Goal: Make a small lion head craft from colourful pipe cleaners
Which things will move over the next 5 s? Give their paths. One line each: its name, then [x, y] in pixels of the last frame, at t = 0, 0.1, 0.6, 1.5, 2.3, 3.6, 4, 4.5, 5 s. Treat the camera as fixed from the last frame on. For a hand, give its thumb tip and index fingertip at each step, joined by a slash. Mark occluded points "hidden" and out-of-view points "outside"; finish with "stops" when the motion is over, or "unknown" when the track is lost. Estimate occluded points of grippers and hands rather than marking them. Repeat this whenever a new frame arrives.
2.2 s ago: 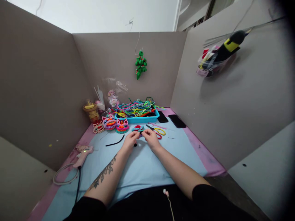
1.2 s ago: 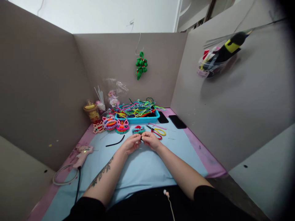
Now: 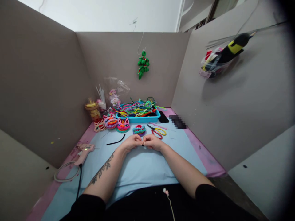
small black pipe cleaner coil: [142, 144] [142, 144] [144, 134] [143, 135] [144, 139] [142, 135] stops
left hand: [151, 145]/[148, 142] [151, 145]/[148, 142] [147, 136]/[145, 137] unknown
right hand: [150, 146]/[150, 146] [150, 146]/[150, 146] [152, 136]/[154, 137] [152, 138]/[149, 135] [151, 140]/[151, 140] [150, 138]/[149, 137] [150, 139]/[150, 140] [151, 137]/[151, 137] [151, 136]/[152, 138]

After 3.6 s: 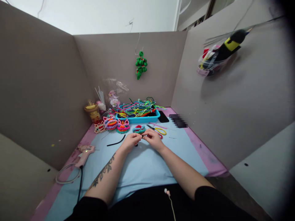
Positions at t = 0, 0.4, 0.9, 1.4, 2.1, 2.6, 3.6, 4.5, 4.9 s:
small black pipe cleaner coil: [142, 136] [142, 137] [142, 135] [143, 135] [141, 136] [141, 136] [142, 136] [141, 142] [142, 142]
left hand: [149, 139]/[146, 142] [149, 140]/[147, 142] [147, 138]/[146, 140] [148, 139]/[148, 140] [148, 138]/[146, 141] [148, 138]/[145, 141] [148, 139]/[147, 142] [139, 140]/[139, 140] [145, 148]/[143, 145]
right hand: [149, 139]/[149, 138] [149, 139]/[149, 140] [151, 138]/[151, 137] [150, 137]/[151, 139] [149, 138]/[148, 139] [149, 139]/[148, 139] [153, 134]/[151, 134] [151, 142]/[148, 142] [148, 144]/[147, 143]

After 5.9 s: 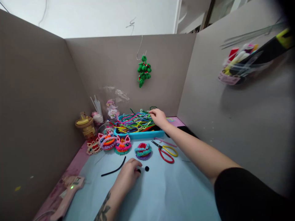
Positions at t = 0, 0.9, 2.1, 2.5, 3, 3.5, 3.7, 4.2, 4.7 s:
blue pipe cleaner: hidden [145, 101] [149, 90] [137, 158] [132, 155] [126, 159] stops
purple pipe cleaner: hidden hidden [150, 125] [150, 125] [150, 125] [151, 125] [151, 125] [132, 95] hidden
pale mint pipe cleaner: hidden hidden [147, 108] [143, 124] [143, 125] [137, 110] stops
left hand: [142, 176]/[149, 170] [147, 169]/[149, 166] [147, 164]/[149, 163] [133, 150]/[141, 149] [139, 151]/[139, 150] [133, 154]/[131, 154] [131, 153]/[130, 153] stops
right hand: [158, 116]/[155, 115] [152, 106]/[152, 108] [154, 85]/[154, 86] [146, 162]/[139, 169] [149, 137]/[145, 133] [144, 117]/[140, 116] [159, 116]/[161, 119] [153, 102]/[155, 102] [146, 153]/[143, 148]

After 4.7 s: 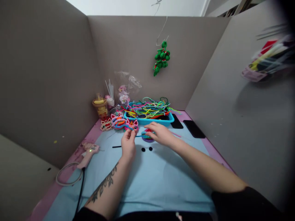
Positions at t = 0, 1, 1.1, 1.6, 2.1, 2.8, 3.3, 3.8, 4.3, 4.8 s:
blue pipe cleaner: [137, 136] [142, 133] [143, 132] [137, 131] [129, 141] [126, 146] [126, 146] [122, 145] [124, 145] [127, 142]
left hand: [141, 132]/[141, 130] [142, 132]/[139, 130] [143, 132]/[139, 130] [140, 130]/[137, 127] [160, 147]/[160, 142] [156, 146]/[158, 146] [154, 146]/[156, 147] [151, 143]/[152, 143] [152, 144]/[153, 145] [154, 146]/[155, 141]
right hand: [154, 133]/[151, 130] [168, 138]/[166, 139] [168, 138]/[166, 139] [167, 136]/[165, 138] [167, 140]/[163, 140] [162, 142]/[160, 144] [161, 143]/[159, 147] [158, 147]/[157, 134] [165, 141]/[163, 142] [163, 140]/[162, 142]

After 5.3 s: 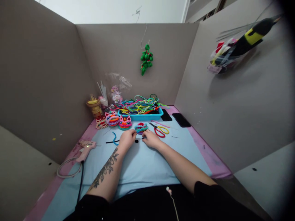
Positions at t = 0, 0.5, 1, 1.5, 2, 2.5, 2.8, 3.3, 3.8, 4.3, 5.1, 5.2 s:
small black pipe cleaner coil: [143, 139] [142, 131] stops
blue pipe cleaner: [117, 144] [119, 143] [119, 144] [118, 144] [118, 145] [118, 145] [118, 145] [118, 145] [118, 144] [118, 144] [122, 140] [122, 140]
left hand: [142, 135]/[144, 136] [144, 135]/[148, 132] [147, 136]/[149, 132] [147, 136]/[148, 137] [147, 136]/[148, 136] [147, 137]/[148, 137] [147, 137]/[148, 138] [146, 134]/[148, 135] [147, 135]/[148, 136] [147, 135]/[148, 136] [146, 131]/[146, 134] [146, 131]/[146, 134]
right hand: [150, 141]/[149, 139] [150, 134]/[151, 131] [149, 135]/[149, 133] [149, 136]/[149, 133] [149, 135]/[150, 137] [149, 137]/[146, 134] [151, 135]/[147, 136] [150, 136]/[145, 131] [151, 134]/[147, 134] [151, 134]/[149, 135] [149, 133]/[150, 134] [149, 133]/[151, 134]

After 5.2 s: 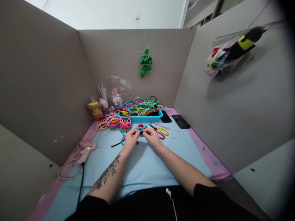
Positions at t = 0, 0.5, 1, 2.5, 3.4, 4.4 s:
blue pipe cleaner: [122, 141] [124, 141] [122, 140] [141, 131] [140, 130] [140, 134]
left hand: [146, 133]/[146, 136] [146, 133]/[147, 135] [149, 137]/[149, 139] [148, 134]/[149, 136] [148, 135]/[148, 139] [150, 142]/[151, 137]

